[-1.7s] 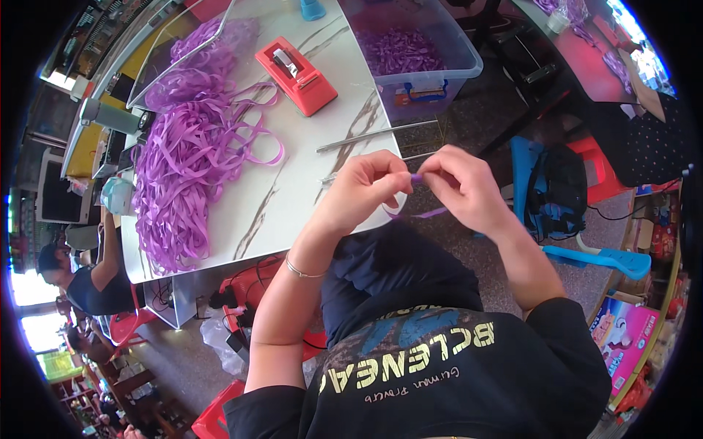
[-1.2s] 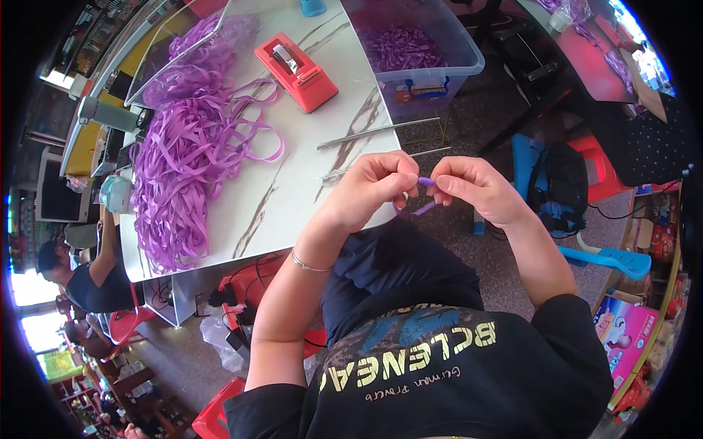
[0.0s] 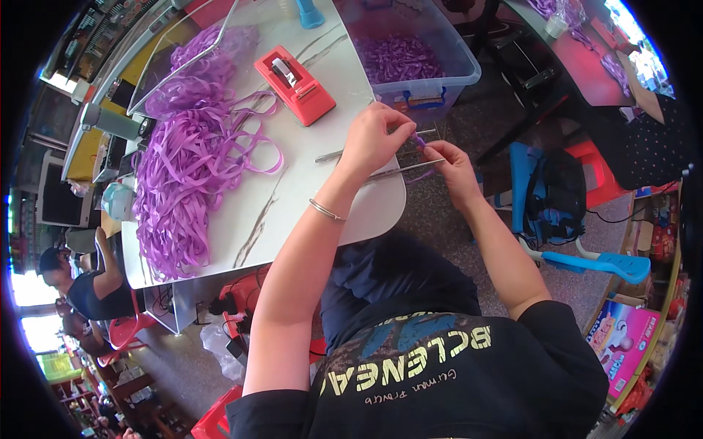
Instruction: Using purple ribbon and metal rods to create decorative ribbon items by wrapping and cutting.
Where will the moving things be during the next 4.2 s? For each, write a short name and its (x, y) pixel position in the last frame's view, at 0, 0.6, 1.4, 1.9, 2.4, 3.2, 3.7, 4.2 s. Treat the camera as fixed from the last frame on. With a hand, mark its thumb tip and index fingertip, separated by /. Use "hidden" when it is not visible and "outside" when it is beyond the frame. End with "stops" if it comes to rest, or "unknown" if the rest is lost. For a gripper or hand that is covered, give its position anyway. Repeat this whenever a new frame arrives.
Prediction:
purple ribbon loop: (421, 144) (425, 167) (439, 233) (443, 104) (418, 148) (412, 126) (416, 151) (414, 141)
right hand: (426, 152)/(419, 151) (434, 201)/(428, 197) (460, 330)/(449, 326) (519, 13)/(461, 10) (394, 96)/(386, 109) (420, 73)/(404, 79) (414, 153)/(404, 154) (407, 113)/(394, 106)

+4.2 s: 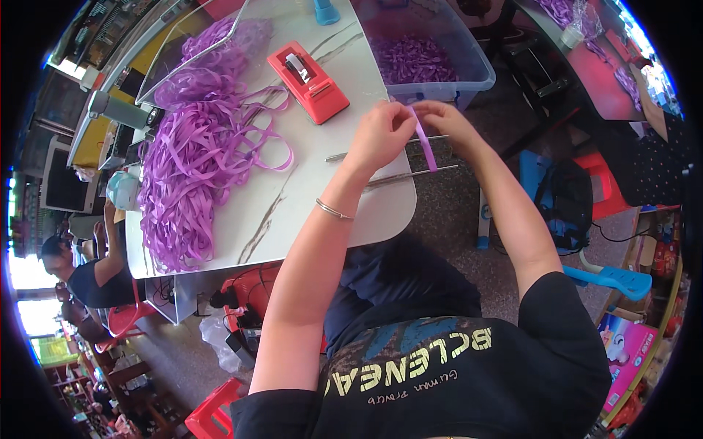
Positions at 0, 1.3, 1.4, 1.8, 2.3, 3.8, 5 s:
purple ribbon loop: (425, 145) (428, 157) (429, 157) (428, 162) (429, 161) (430, 166) (435, 161)
small piece of clear tape: hidden hidden hidden hidden (308, 76) (407, 145) (441, 153)
left hand: (413, 122)/(408, 122) (428, 183)/(440, 185) (431, 187)/(438, 182) (430, 192)/(431, 183) (430, 196)/(437, 178) (429, 195)/(436, 178) (430, 202)/(444, 177)
right hand: (420, 116)/(406, 108) (438, 182)/(434, 188) (439, 180)/(434, 189) (418, 96)/(408, 103) (308, 80)/(317, 85) (411, 142)/(420, 144) (444, 142)/(462, 143)

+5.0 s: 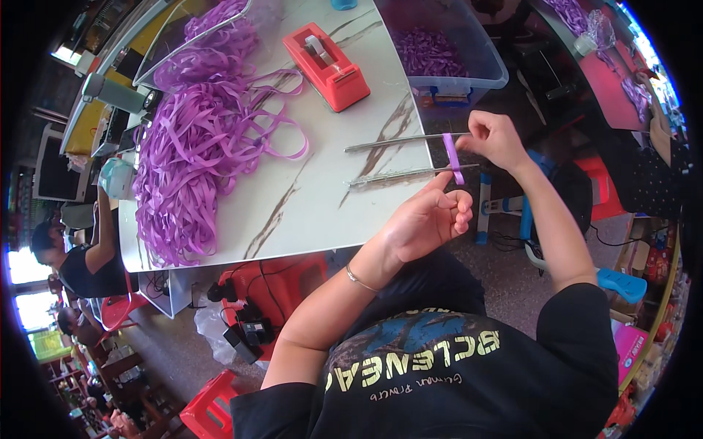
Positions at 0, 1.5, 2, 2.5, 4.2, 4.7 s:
purple ribbon loop: (453, 158) (449, 159) (448, 159) (448, 159) (450, 157) (491, 151)
small piece of clear tape: (456, 149) (454, 159) (445, 160) (447, 154) hidden hidden
left hand: (451, 200)/(463, 175) (450, 201)/(464, 171) (449, 202)/(464, 173) (449, 201)/(462, 174) (427, 201)/(438, 184) (258, 143)/(257, 138)
right hand: (459, 139)/(476, 141) (455, 152)/(455, 158) (441, 156)/(430, 160) (436, 150)/(423, 162) (445, 145)/(432, 148) (495, 139)/(482, 138)

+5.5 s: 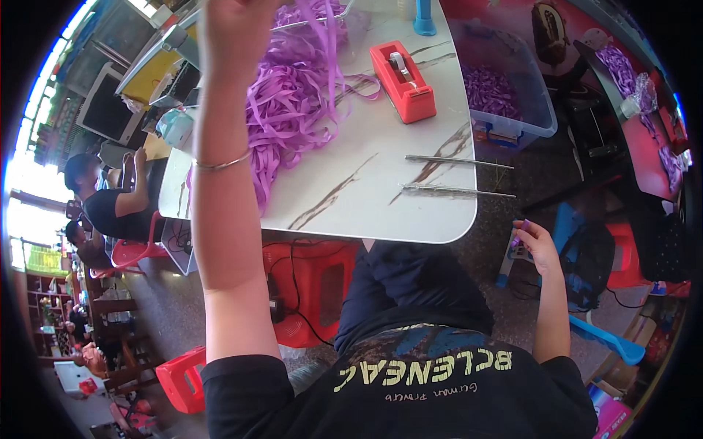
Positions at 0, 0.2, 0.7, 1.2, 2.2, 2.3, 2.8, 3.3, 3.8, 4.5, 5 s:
purple ribbon loop: (521, 232) (520, 236) (523, 147) hidden hidden hidden hidden hidden hidden hidden hidden
purple ribbon loop: (327, 49) (374, 48) (484, 306) (493, 242) (504, 205) (505, 196) (499, 204) (496, 207) (484, 209) (479, 215) (482, 220)
left hand: outside outside (486, 283)/(498, 275) (481, 216)/(480, 204) (498, 203)/(503, 215) (500, 199)/(504, 211) (508, 183)/(510, 192) (478, 168)/(480, 184) (442, 179)/(438, 192) (441, 171)/(447, 183) (452, 186)/(460, 192)
right hand: (519, 232)/(515, 224) (518, 234)/(514, 227) (525, 147)/(518, 142) (504, 223)/(491, 196) (513, 199)/(517, 193) (524, 193)/(527, 184) (484, 240)/(474, 238) (500, 267)/(498, 265) (520, 254)/(519, 248) (508, 265)/(507, 262) (503, 264)/(505, 255)

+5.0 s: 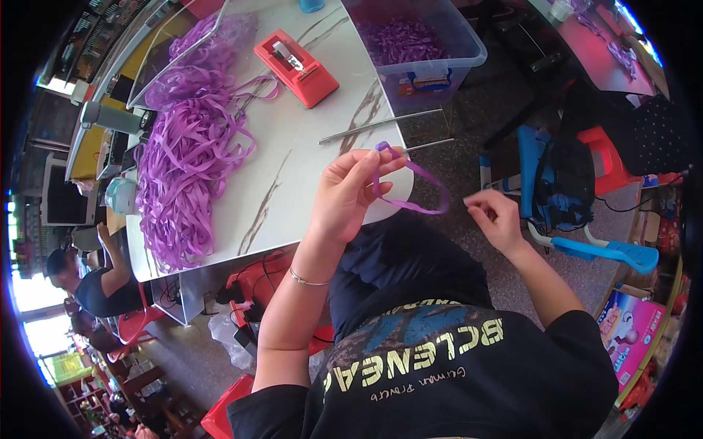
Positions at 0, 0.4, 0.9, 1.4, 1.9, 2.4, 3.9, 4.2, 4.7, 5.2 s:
purple ribbon loop: (420, 178) (401, 170) (401, 171) (406, 191) (403, 187) (406, 194) (446, 158) (457, 131) (431, 126) (423, 134)
left hand: (371, 155)/(382, 159) (387, 168)/(399, 176) (389, 169)/(398, 179) (388, 186)/(391, 198) (383, 182)/(385, 193) (395, 193)/(396, 202) (433, 134)/(433, 129) (415, 103)/(412, 101) (418, 111)/(412, 110) (417, 114)/(410, 113)
right hand: (469, 213)/(468, 202) (414, 175)/(415, 152) (421, 166)/(419, 158) (420, 185)/(416, 195) (424, 187)/(425, 178) (421, 182)/(419, 180) (476, 152)/(474, 160) (463, 120)/(458, 124) (435, 131)/(431, 135) (428, 145)/(420, 149)

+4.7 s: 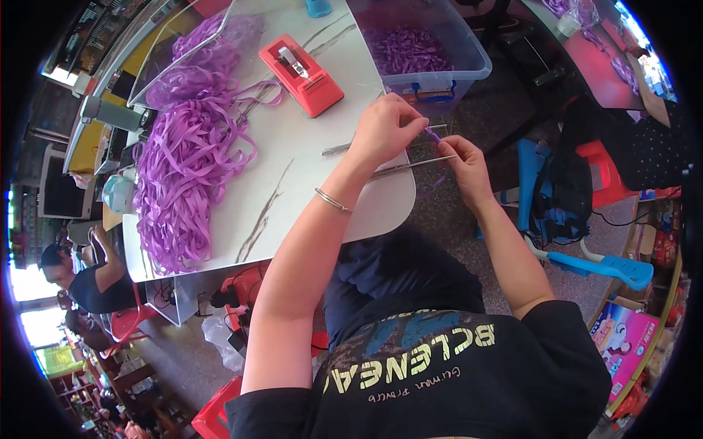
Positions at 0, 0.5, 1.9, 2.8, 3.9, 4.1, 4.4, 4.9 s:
purple ribbon loop: (435, 139) (427, 147) (447, 233) (414, 111) (430, 121) (422, 125) (430, 147) (427, 148)
right hand: (439, 145)/(435, 148) (432, 158)/(423, 162) (464, 336)/(455, 327) (390, 43)/(380, 50) (439, 80)/(420, 87) (418, 80)/(410, 93) (428, 134)/(420, 142) (437, 170)/(432, 169)

